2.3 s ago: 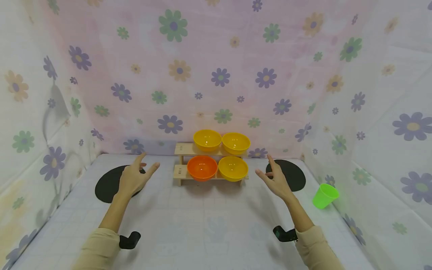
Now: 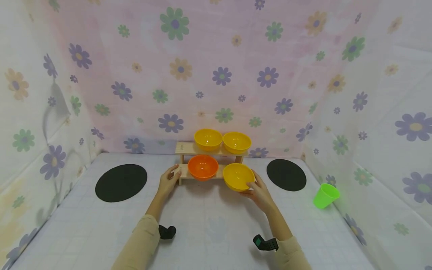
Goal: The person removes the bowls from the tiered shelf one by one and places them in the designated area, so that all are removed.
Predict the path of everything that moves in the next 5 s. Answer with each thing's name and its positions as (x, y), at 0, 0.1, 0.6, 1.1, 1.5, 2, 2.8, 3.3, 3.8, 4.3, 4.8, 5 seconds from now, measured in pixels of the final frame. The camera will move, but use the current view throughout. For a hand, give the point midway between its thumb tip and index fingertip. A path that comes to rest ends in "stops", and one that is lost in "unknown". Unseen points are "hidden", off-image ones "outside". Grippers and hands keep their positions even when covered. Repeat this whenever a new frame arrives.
yellow plastic bowl: (238, 177) (240, 179) (233, 192) (218, 200) (208, 203) (197, 206) (191, 207) stops
right hand: (253, 177) (254, 179) (248, 191) (231, 198) (221, 201) (210, 203) (206, 204) (220, 188) (225, 170) (218, 166) stops

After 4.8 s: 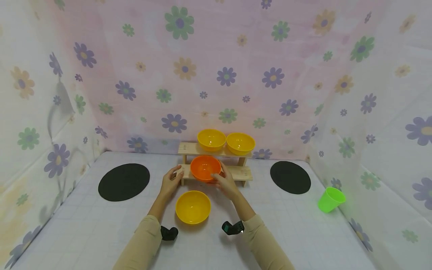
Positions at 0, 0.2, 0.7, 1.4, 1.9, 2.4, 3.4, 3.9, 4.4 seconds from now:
orange plastic bowl: (206, 169) (207, 170) (213, 174) (221, 184) (225, 190) (227, 196) (228, 205) stops
right hand: (219, 167) (220, 168) (227, 173) (235, 182) (239, 189) (240, 195) (241, 203) stops

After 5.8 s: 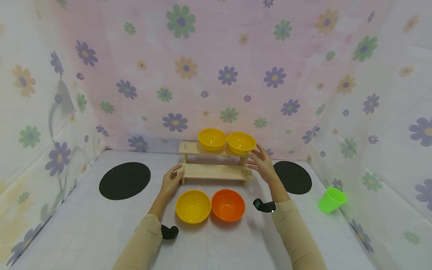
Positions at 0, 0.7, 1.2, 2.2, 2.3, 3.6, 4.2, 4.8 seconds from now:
yellow plastic bowl: (242, 143) (242, 143) (242, 144) (244, 158) (245, 160) (254, 183) (259, 192) (259, 199)
right hand: (258, 148) (255, 142) (255, 144) (260, 158) (260, 161) (270, 184) (275, 193) (276, 200)

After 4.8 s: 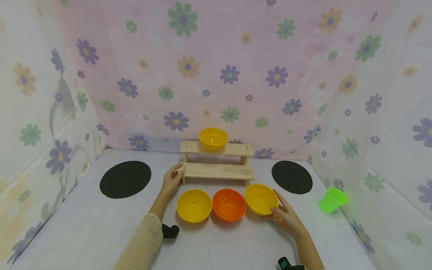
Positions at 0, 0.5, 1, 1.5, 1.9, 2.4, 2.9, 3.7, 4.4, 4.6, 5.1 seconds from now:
right hand: (277, 200) (276, 202) (276, 202) (282, 194) (281, 179) (266, 159) (251, 151) (233, 144) (226, 139) (226, 139) (228, 142)

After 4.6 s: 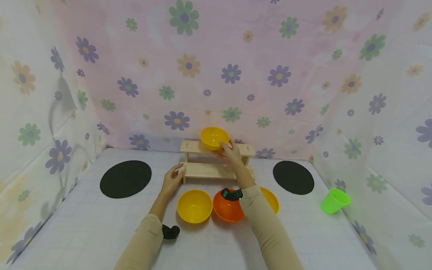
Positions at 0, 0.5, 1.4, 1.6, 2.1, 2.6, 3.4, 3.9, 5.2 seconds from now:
yellow plastic bowl: (215, 138) (217, 139) (227, 149) (231, 151) (238, 161) (253, 170) (283, 184) (292, 190) (294, 203)
right hand: (227, 139) (229, 142) (242, 150) (245, 152) (253, 161) (269, 171) (296, 186) (306, 192) (310, 206)

